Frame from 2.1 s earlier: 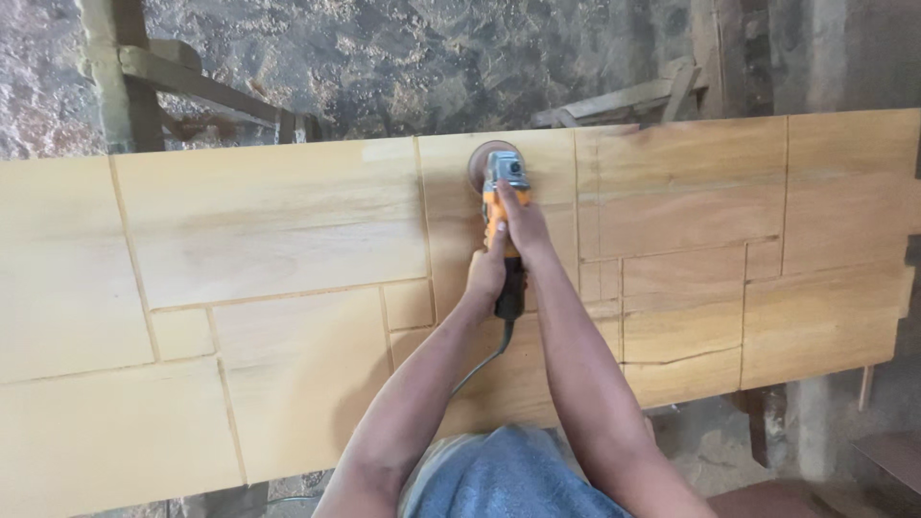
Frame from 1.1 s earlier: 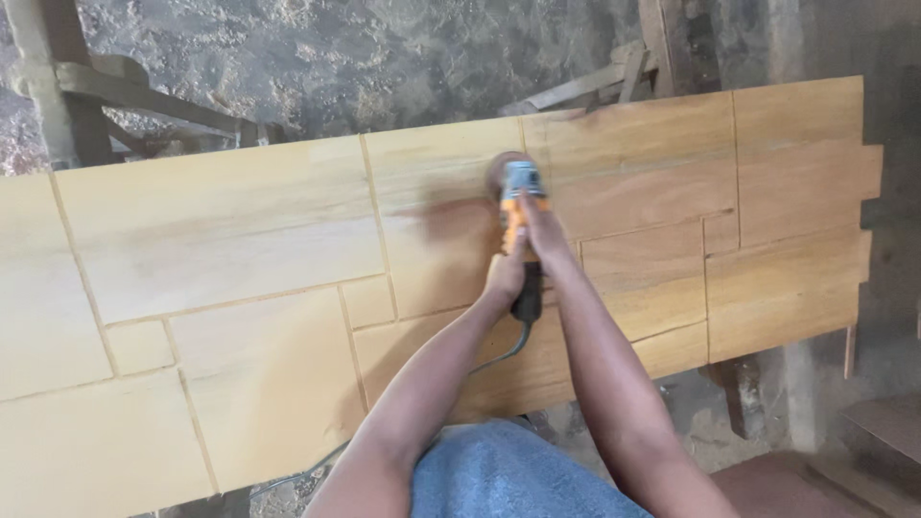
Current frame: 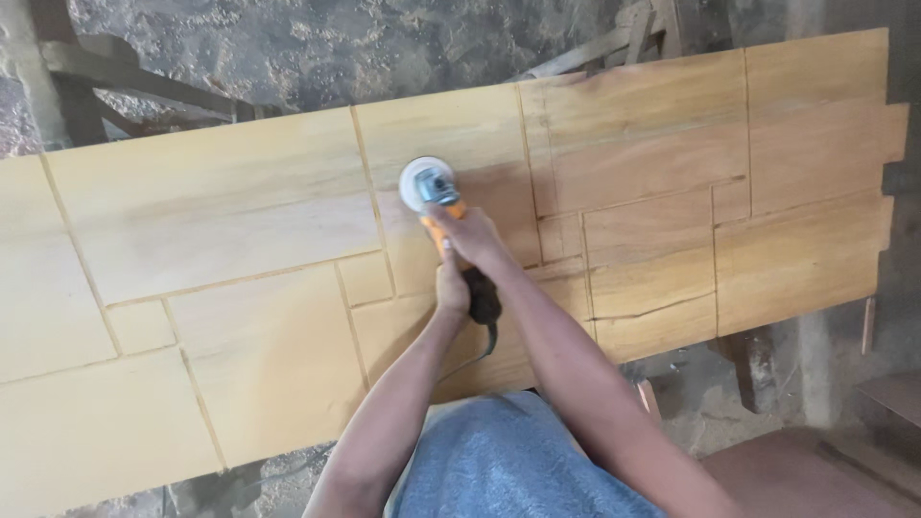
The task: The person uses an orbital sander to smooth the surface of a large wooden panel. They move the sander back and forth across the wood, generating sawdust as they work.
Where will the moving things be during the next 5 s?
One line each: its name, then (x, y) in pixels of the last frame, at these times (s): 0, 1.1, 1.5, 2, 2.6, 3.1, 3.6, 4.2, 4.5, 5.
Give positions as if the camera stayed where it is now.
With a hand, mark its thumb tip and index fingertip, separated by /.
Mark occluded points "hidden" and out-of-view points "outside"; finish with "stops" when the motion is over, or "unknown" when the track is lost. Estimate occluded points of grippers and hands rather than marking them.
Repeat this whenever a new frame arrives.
orange and black corded disc sander: (449, 230) (525, 224) (511, 205) (410, 215) (540, 206) (505, 226) (489, 235) (453, 244) (550, 233) (530, 226)
left hand: (446, 245)/(478, 252) (522, 225)/(538, 258) (512, 206)/(522, 244) (399, 224)/(432, 216) (542, 205)/(544, 245) (500, 227)/(519, 264) (486, 243)/(509, 273) (447, 251)/(475, 258) (548, 233)/(563, 267) (525, 227)/(542, 258)
right hand: (430, 210)/(440, 228) (525, 188)/(514, 209) (517, 168)/(502, 191) (387, 192)/(402, 213) (545, 166)/(531, 191) (502, 191)/(494, 211) (481, 205)/(477, 227) (434, 225)/(445, 238) (554, 200)/(542, 220) (530, 193)/(518, 212)

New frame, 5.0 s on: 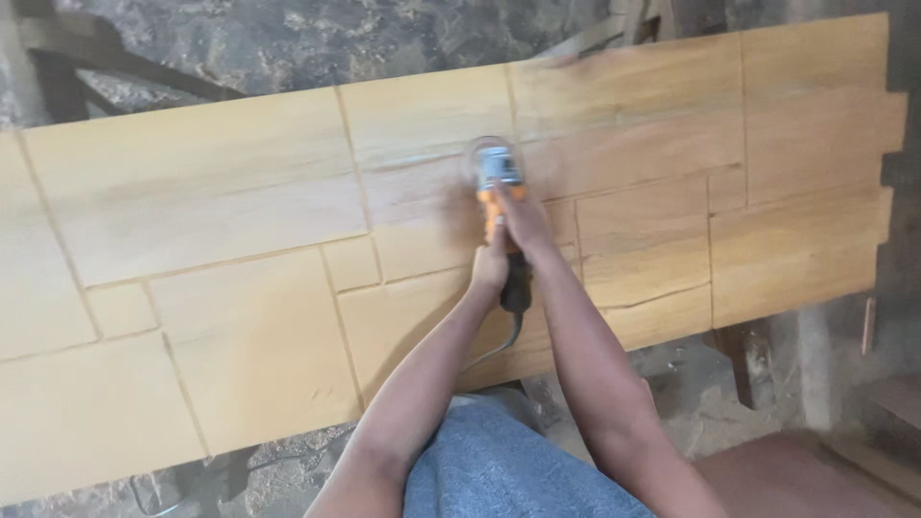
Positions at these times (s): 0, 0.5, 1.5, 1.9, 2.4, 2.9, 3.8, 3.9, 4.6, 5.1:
orange and black corded disc sander: (502, 219) (401, 239) (521, 231) (473, 258) (409, 269) (485, 240) (388, 261) (442, 269) (494, 282) (423, 289)
left hand: (496, 220)/(517, 251) (393, 257)/(420, 257) (519, 234)/(534, 266) (467, 261)/(490, 289) (401, 279)/(438, 286) (480, 244)/(512, 264) (392, 285)/(411, 267) (440, 286)/(461, 278) (488, 286)/(508, 313) (422, 303)/(453, 300)
right hand: (500, 185)/(490, 204) (375, 220)/(386, 232) (519, 196)/(508, 215) (464, 226)/(457, 243) (386, 249)/(401, 262) (472, 210)/(469, 226) (364, 261)/(379, 245) (418, 256)/(429, 264) (489, 256)/(483, 273) (407, 276)/(418, 287)

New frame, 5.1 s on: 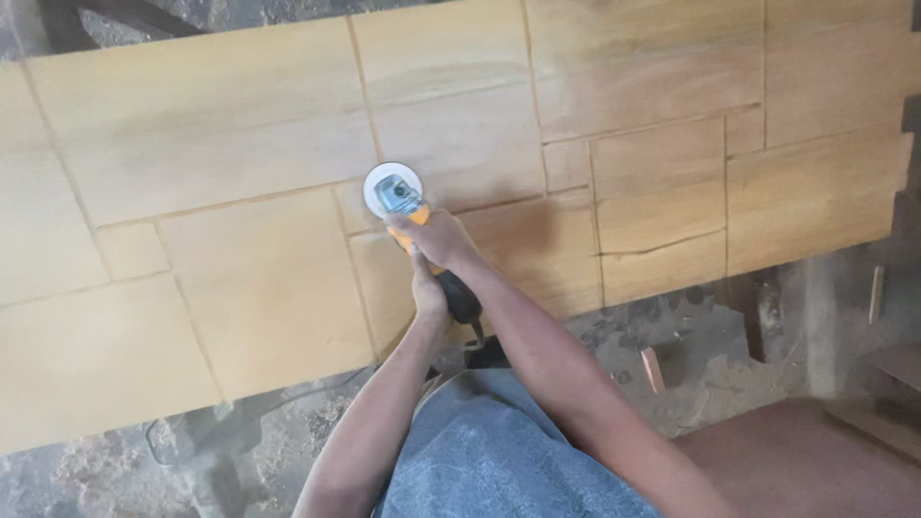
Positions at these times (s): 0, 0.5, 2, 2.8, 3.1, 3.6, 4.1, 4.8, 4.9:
orange and black corded disc sander: (417, 235) (499, 205) (483, 242) (499, 271) (570, 260) (497, 265) (422, 270) (529, 276) (544, 272)
left hand: (416, 250)/(450, 250) (492, 208)/(516, 244) (477, 247)/(499, 273) (494, 281)/(516, 282) (569, 267)/(567, 296) (493, 273)/(511, 298) (409, 281)/(446, 294) (521, 286)/(537, 289) (537, 282)/(552, 291)
right hand: (400, 217)/(413, 231) (494, 170)/(490, 193) (477, 213)/(469, 229) (487, 254)/(486, 265) (580, 233)/(565, 245) (494, 238)/(487, 252) (400, 245)/(400, 257) (519, 259)/(518, 274) (540, 253)/(535, 270)

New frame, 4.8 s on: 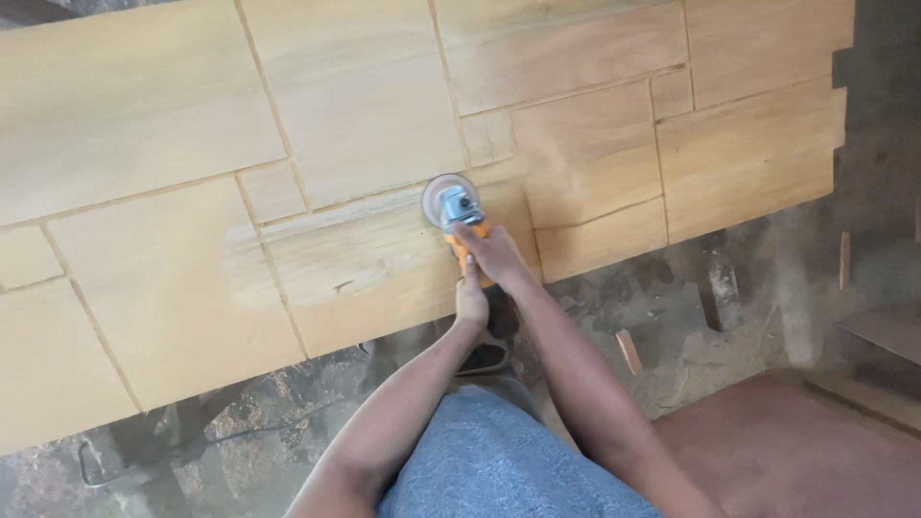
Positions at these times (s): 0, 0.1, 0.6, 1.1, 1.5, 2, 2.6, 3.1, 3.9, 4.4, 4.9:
orange and black corded disc sander: (473, 248) (489, 244) (486, 226) (387, 243) (337, 258) (461, 243) (527, 253) (432, 264) (403, 281) (540, 250) (454, 253)
left hand: (466, 258)/(486, 263) (483, 254)/(502, 265) (486, 231)/(495, 265) (378, 251)/(417, 275) (329, 276)/(379, 267) (457, 254)/(483, 265) (528, 261)/(536, 290) (430, 273)/(451, 292) (403, 296)/(436, 282) (546, 259)/(540, 280) (449, 265)/(471, 288)
right hand: (458, 227)/(461, 246) (480, 221)/(480, 242) (487, 194)/(477, 216) (371, 214)/(373, 240) (304, 246)/(325, 262) (447, 222)/(447, 242) (531, 224)/(519, 242) (424, 236)/(420, 253) (379, 272)/(396, 286) (558, 219)/(537, 231) (448, 225)/(446, 244)

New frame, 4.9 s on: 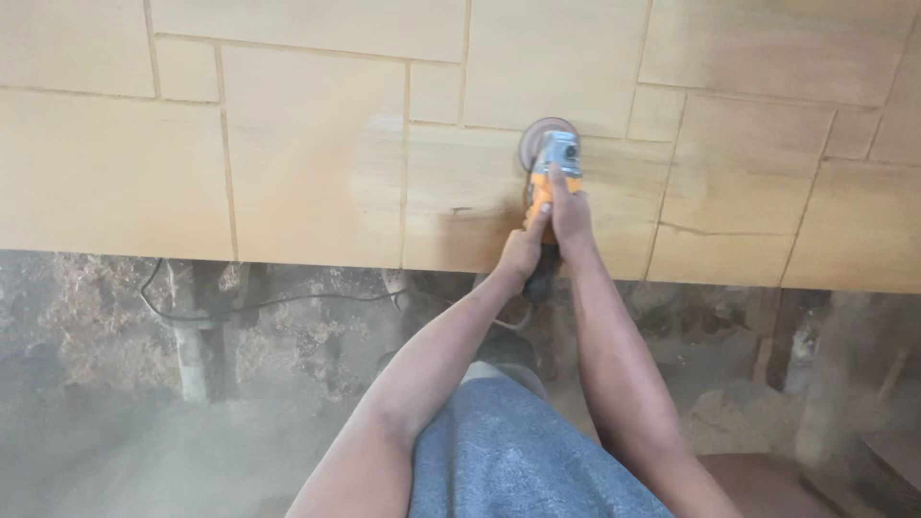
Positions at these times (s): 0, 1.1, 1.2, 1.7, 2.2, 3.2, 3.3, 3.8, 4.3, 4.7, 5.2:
orange and black corded disc sander: (550, 200) (565, 195) (591, 190) (659, 230) (535, 236) (476, 218) (457, 222) (454, 223) (650, 242) (585, 238) (513, 218)
left hand: (545, 208)/(551, 241) (555, 209)/(574, 217) (587, 203)/(599, 216) (655, 237)/(628, 265) (527, 243)/(534, 260) (466, 227)/(495, 237) (455, 241)/(489, 242) (446, 237)/(478, 238) (650, 246)/(643, 275) (582, 244)/(578, 265) (500, 225)/(518, 248)
right hand: (557, 169)/(542, 191) (558, 168)/(547, 190) (591, 165)/(575, 188) (680, 204)/(648, 217) (537, 207)/(525, 223) (461, 194)/(463, 210) (442, 205)/(455, 222) (439, 202)/(448, 218) (673, 212)/(643, 231) (595, 209)/(577, 226) (508, 188)/(496, 207)

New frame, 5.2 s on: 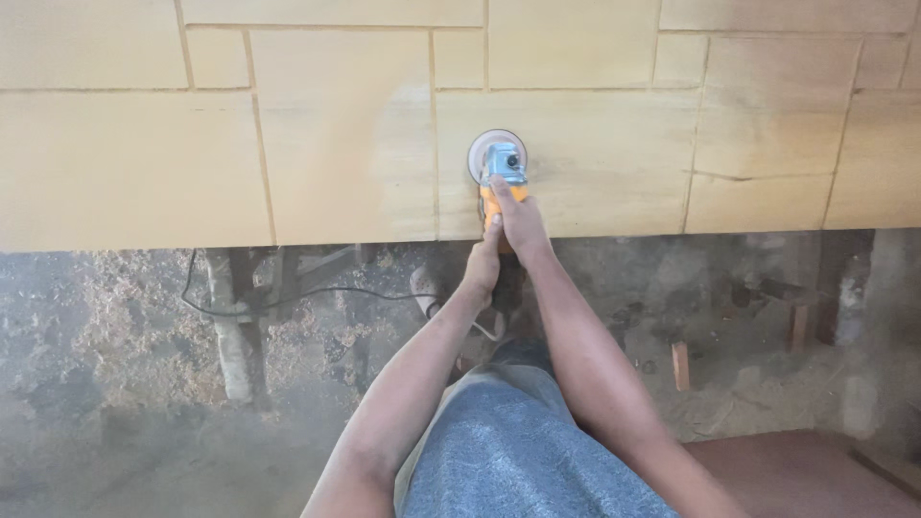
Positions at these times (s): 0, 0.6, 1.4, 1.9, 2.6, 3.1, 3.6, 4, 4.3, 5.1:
orange and black corded disc sander: (505, 211) (477, 222) (551, 251) (448, 240) (629, 268) (591, 269) (500, 271) (424, 273) (521, 284) (648, 270)
left hand: (493, 219)/(514, 241) (471, 240)/(502, 238) (544, 260)/(545, 274) (439, 255)/(463, 262) (629, 270)/(626, 295) (588, 275)/(589, 300) (493, 279)/(508, 297) (419, 292)/(443, 283) (514, 293)/(531, 290) (645, 278)/(636, 303)
right hand: (497, 181)/(488, 201) (458, 207)/(466, 220) (556, 223)/(543, 231) (430, 220)/(441, 236) (644, 238)/(622, 256) (605, 240)/(584, 252) (497, 246)/(488, 258) (404, 265)/(424, 274) (516, 266)/(513, 272) (670, 247)/(642, 260)

